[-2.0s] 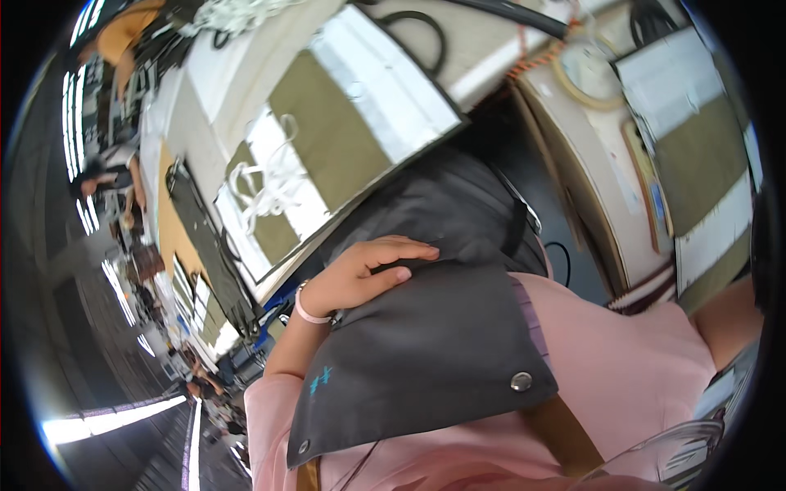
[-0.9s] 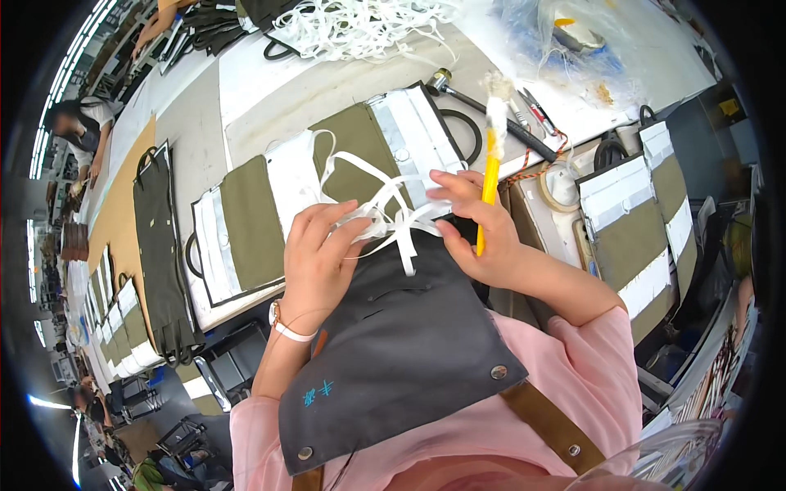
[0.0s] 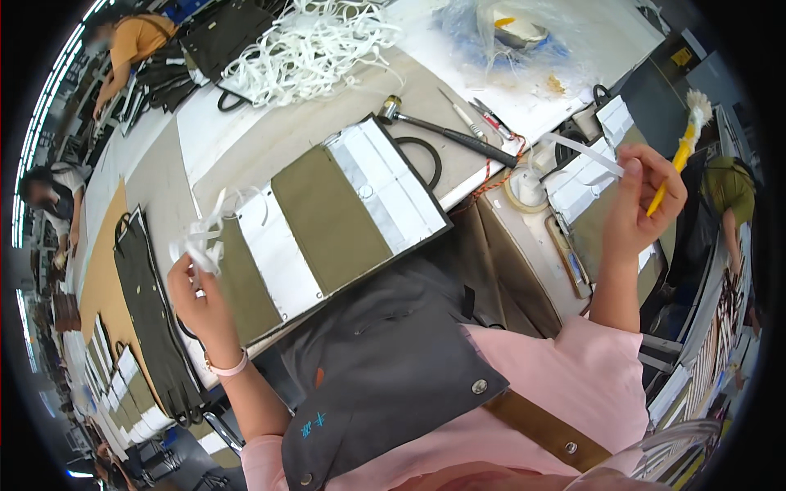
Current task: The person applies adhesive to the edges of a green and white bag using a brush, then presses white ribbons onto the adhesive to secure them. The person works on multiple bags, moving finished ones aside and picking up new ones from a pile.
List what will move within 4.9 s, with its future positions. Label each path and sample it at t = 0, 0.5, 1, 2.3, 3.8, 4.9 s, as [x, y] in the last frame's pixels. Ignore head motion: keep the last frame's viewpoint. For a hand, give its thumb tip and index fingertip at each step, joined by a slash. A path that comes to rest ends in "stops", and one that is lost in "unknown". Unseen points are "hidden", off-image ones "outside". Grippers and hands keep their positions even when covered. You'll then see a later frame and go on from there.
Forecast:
green and white bag panel: [289, 243] [289, 243] [289, 243] [281, 233] [323, 185] [316, 185]
yellow glue brush: [682, 153] [689, 159] [660, 132] [556, 75] [426, 43] [204, 184]
small bunch of white ribbons: [206, 239] [223, 34] hidden hidden hidden hidden
single white ribbon: [580, 150] [584, 147] [567, 139] hidden hidden hidden
large tangled pile of white ribbons: [313, 52] [313, 52] [322, 29] [311, 43] stops
left hand: [202, 263]/[194, 251] [254, 69]/[239, 42] [291, 68]/[288, 61] [407, 186]/[426, 164] [211, 273]/[204, 256] [214, 206]/[215, 207]
right hand: [632, 161]/[650, 156] [644, 169]/[660, 163] [616, 151]/[626, 140] [536, 97]/[534, 83] [448, 76]/[425, 62] [203, 188]/[207, 185]

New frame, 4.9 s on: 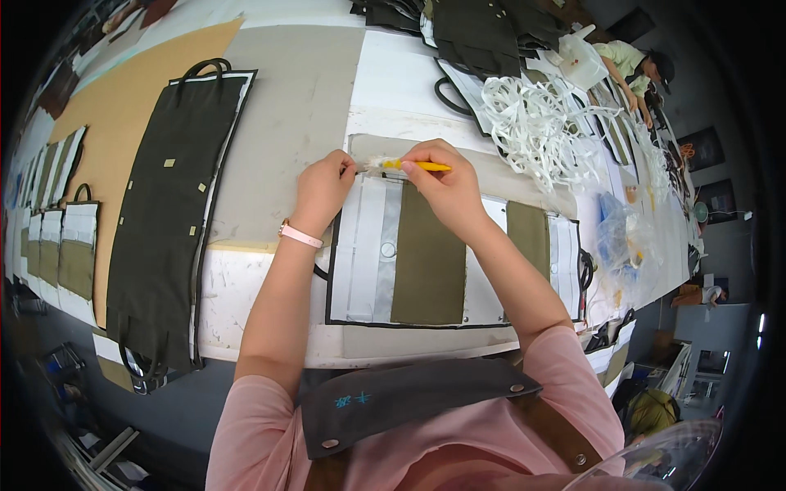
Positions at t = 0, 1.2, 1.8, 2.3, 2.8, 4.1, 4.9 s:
yellow glue brush: [405, 164] [461, 182] [489, 194] [551, 209] [576, 220] [588, 226] [555, 211]
left hand: [351, 168]/[348, 169] [344, 168]/[341, 170] [344, 168]/[343, 168] [341, 167]/[337, 169] [338, 168]/[333, 168] [406, 331]/[441, 313] [410, 323]/[441, 302]
right hand: [402, 169]/[403, 167] [456, 190]/[452, 184] [487, 198]/[480, 194] [541, 210]/[541, 208] [568, 218]/[570, 221] [567, 217]/[566, 217] [522, 203]/[522, 199]

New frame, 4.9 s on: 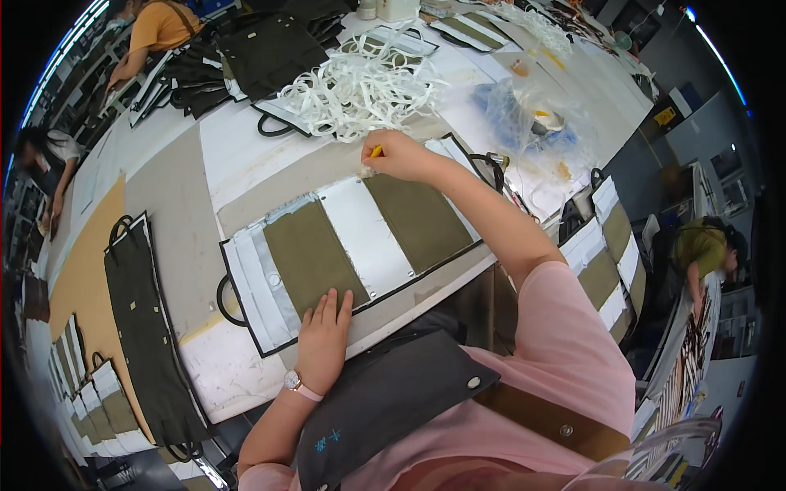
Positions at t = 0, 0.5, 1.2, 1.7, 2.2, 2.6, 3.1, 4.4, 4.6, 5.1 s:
yellow glue brush: [375, 153] [439, 124] [583, 146] [553, 126] [552, 139] [550, 141] [551, 155] stops
single white ribbon: hidden hidden hidden hidden hidden hidden [371, 228] [334, 267] [340, 270] [322, 256]
left hand: [336, 324]/[347, 293] [339, 323]/[347, 294] [317, 348]/[334, 320] [325, 371]/[328, 348] [323, 372]/[327, 348] [321, 372]/[329, 348] [341, 357]/[339, 329] [242, 307]/[251, 300] [257, 308]/[258, 303] [253, 308]/[252, 297]
right hand: [367, 165]/[367, 161] [429, 130]/[431, 129] [583, 136]/[582, 140] [552, 121]/[552, 123] [553, 151]/[555, 147] [536, 154]/[539, 151] [400, 241]/[398, 246] [441, 209]/[452, 211] [447, 213]/[453, 210] [265, 301]/[269, 298]

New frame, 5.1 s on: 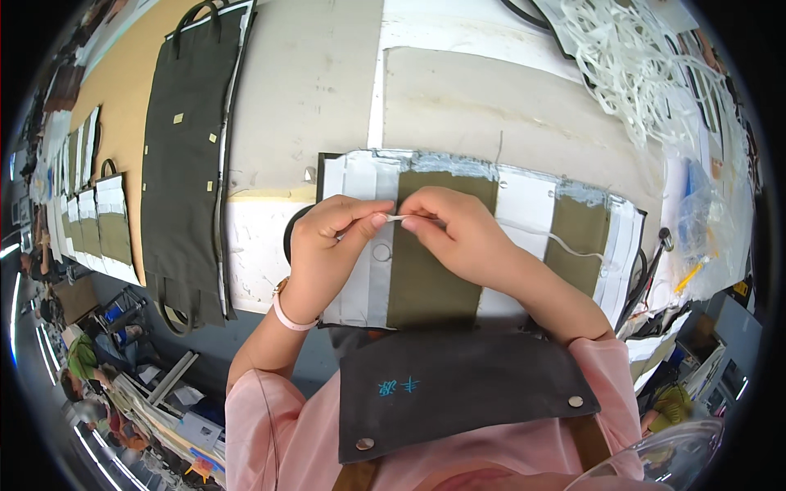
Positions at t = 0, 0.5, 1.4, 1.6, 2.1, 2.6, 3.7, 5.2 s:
single white ribbon: [522, 228] [501, 194] [502, 186] [502, 186] [484, 178] [488, 178] [499, 183] [496, 177]
left hand: [381, 219]/[386, 203] [353, 167]/[349, 158] [341, 176]/[343, 158] [361, 203]/[370, 166] [377, 216]/[371, 169] [377, 213]/[370, 167] [413, 220]/[397, 168] [396, 207]/[408, 166]
right hand: [408, 225]/[412, 220] [396, 163]/[409, 170] [397, 172]/[401, 167] [392, 165]/[403, 167] [437, 166]/[454, 174] [434, 165]/[451, 171] [429, 167]/[442, 171] [507, 181]/[522, 187]

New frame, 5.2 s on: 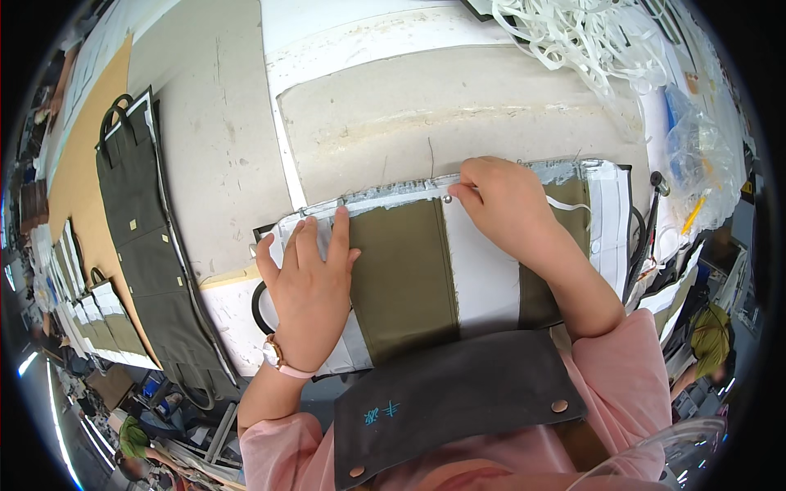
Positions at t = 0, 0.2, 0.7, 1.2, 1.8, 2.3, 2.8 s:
single white ribbon: [442, 189] [442, 189] [437, 189] [437, 188] [437, 188] [467, 182] [468, 180]
left hand: [347, 253]/[342, 212] [349, 255]/[345, 211] [361, 253]/[360, 210] [340, 248]/[333, 213] [393, 237]/[394, 200] [392, 240]/[400, 198] [390, 240]/[427, 193]
right hand: [457, 187]/[476, 189] [457, 184]/[476, 187] [455, 184]/[473, 187] [453, 184]/[468, 186] [452, 183]/[468, 185] [526, 174]/[542, 179] [519, 169]/[536, 176]

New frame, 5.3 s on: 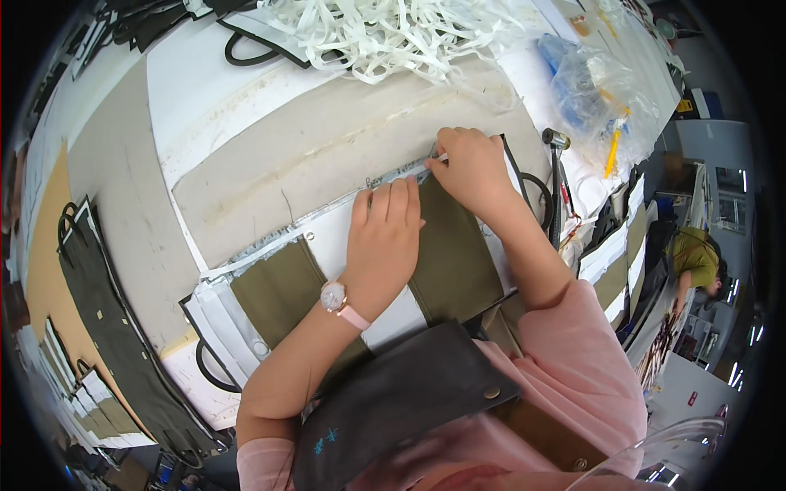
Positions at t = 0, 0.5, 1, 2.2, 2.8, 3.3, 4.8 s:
left hand: [417, 224]/[410, 182] [424, 212]/[418, 174] [416, 199]/[426, 168] [434, 197]/[431, 166] [427, 193]/[443, 162] [429, 195]/[439, 164] [404, 210]/[414, 178]
right hand: [432, 160]/[451, 155] [463, 155]/[477, 154] [464, 151]/[477, 149] [457, 155]/[468, 154] [462, 150]/[476, 149] [479, 173]/[472, 158] [598, 157]/[599, 149]

